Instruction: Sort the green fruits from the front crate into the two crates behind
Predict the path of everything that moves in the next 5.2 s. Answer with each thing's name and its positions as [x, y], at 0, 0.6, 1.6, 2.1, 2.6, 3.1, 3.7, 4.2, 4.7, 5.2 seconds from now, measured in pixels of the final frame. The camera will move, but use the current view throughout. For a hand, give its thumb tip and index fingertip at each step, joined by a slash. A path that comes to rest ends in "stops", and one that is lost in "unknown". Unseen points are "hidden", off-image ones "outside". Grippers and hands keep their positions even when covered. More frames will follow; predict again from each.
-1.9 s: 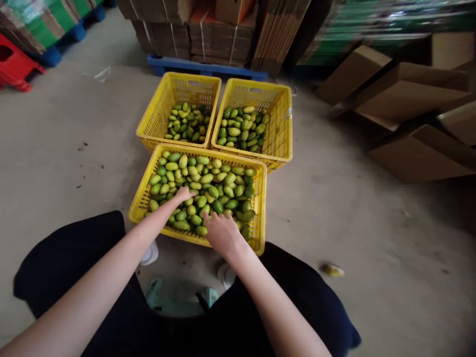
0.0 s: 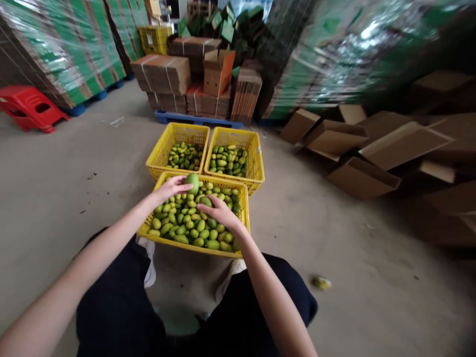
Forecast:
plump green mango: [193, 182] [187, 192] [181, 188] [185, 187] [181, 189] [184, 188] [185, 191] [178, 187] [181, 189] [183, 189]
oval green mango: hidden [210, 193] [194, 192] [195, 192] [201, 192] [203, 195] [207, 196] [209, 195] stops
left hand: [193, 187]/[193, 181] [183, 172]/[192, 184] [174, 176]/[188, 184] [181, 179]/[190, 183] [177, 180]/[184, 180] [181, 182]/[187, 182] [186, 175]/[192, 177] [179, 176]/[182, 176] [184, 176]/[185, 177] [183, 177]/[192, 175]

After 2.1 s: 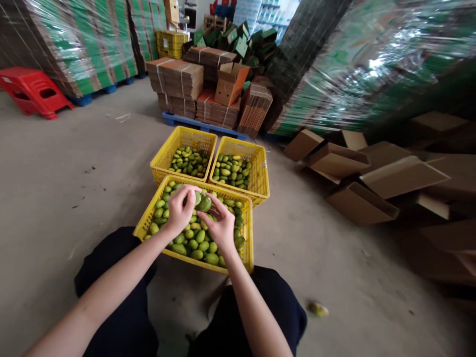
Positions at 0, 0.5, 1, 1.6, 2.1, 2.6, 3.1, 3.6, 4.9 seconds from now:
plump green mango: [196, 198] [187, 198] [191, 198] [193, 202] [186, 196] [189, 200] [191, 199] [196, 210] [225, 207]
oval green mango: [205, 204] [209, 204] [210, 207] [217, 211] [220, 210] [219, 209] [220, 208] hidden [208, 203]
left hand: [192, 190]/[201, 195] [183, 188]/[191, 189] [188, 190]/[195, 192] [196, 184]/[202, 188] [188, 184]/[190, 185] [193, 186]/[195, 187] [192, 186]/[201, 185] [198, 198]/[200, 199] [214, 214]/[213, 196]
right hand: [197, 211]/[203, 195] [214, 204]/[217, 196] [213, 198]/[206, 202] [218, 197]/[215, 198] [224, 196]/[220, 197] [223, 194]/[220, 200] [226, 192]/[217, 194] [185, 212]/[197, 198] [216, 209]/[223, 200]

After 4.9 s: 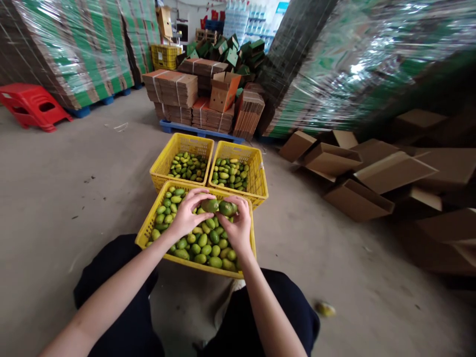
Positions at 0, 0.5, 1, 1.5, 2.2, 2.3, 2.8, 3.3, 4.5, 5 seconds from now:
oval green mango: [210, 205] [201, 202] [196, 202] [198, 203] [195, 203] [194, 201] [205, 195] [207, 195] [204, 203] [205, 205]
left hand: [216, 215]/[214, 198] [199, 195]/[206, 189] [197, 190]/[206, 196] [199, 190]/[203, 199] [198, 191]/[205, 195] [195, 189]/[202, 188] [199, 182]/[208, 173] [202, 183]/[210, 174] [202, 185]/[205, 190] [202, 185]/[204, 193]
right hand: [218, 211]/[224, 201] [227, 200]/[227, 202] [229, 195]/[217, 200] [219, 202]/[220, 205] [232, 199]/[227, 195] [236, 198]/[232, 194] [235, 191]/[232, 185] [234, 191]/[231, 188] [234, 192]/[228, 196] [237, 189]/[227, 202]

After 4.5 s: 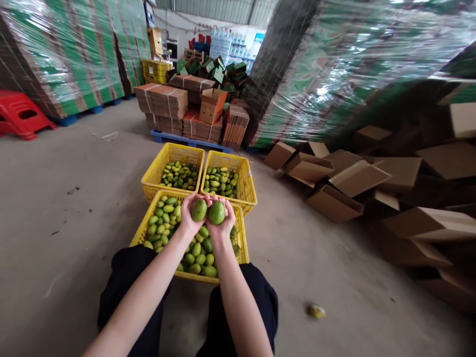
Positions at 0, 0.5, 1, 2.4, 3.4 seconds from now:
oval green mango: [199, 209] [200, 212] [198, 202] [193, 201] [198, 201]
right hand: [227, 199]/[222, 202] [229, 196]/[221, 208] [218, 202]/[216, 200] [219, 200]/[219, 200] [224, 203]/[220, 191]

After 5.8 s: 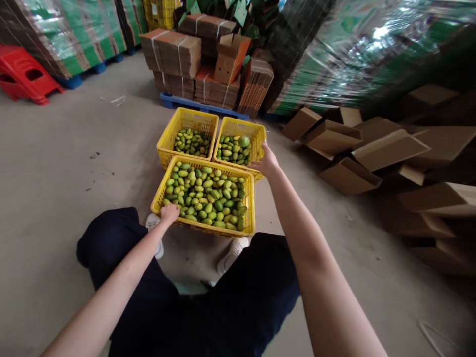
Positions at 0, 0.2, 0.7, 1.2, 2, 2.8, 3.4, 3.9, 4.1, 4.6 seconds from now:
light green mango: hidden hidden hidden [245, 175] [258, 182] [233, 181] stops
dark green mango: hidden hidden hidden hidden hidden [214, 168] [221, 176] stops
left hand: [178, 208]/[176, 212] [177, 209]/[176, 212] [176, 210]/[176, 214] [177, 211]/[176, 216] [179, 199]/[184, 204] [214, 166]/[213, 165] [225, 183]/[225, 170] [221, 174]/[220, 177] [219, 173]/[216, 179] [222, 186]/[218, 172]
right hand: [258, 149]/[250, 152] [234, 177]/[235, 177] [212, 197]/[214, 194] [247, 172]/[248, 175] [260, 173]/[255, 177] [228, 184]/[230, 181] [228, 184]/[229, 174] [229, 176]/[230, 175] [230, 173]/[232, 179] [226, 184]/[232, 174]

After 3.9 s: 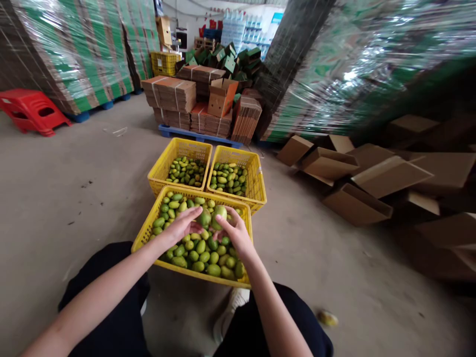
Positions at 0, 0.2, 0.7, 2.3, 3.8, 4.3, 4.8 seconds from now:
light green mango: [219, 217] [216, 219] [217, 217] hidden [198, 205] [204, 201] [203, 198]
dark green mango: [203, 216] [204, 218] [202, 215] [191, 219] [214, 217] [220, 208] [222, 204]
left hand: [206, 211]/[206, 214] [204, 210]/[202, 215] [206, 227]/[202, 210] [195, 202]/[203, 198] [201, 196]/[203, 201] [209, 211]/[203, 195] [198, 198]/[200, 188]
right hand: [214, 216]/[217, 212] [215, 211]/[219, 217] [211, 224]/[218, 212] [180, 220]/[187, 207] [214, 206]/[217, 204] [213, 211]/[222, 201] [223, 205]/[224, 197]

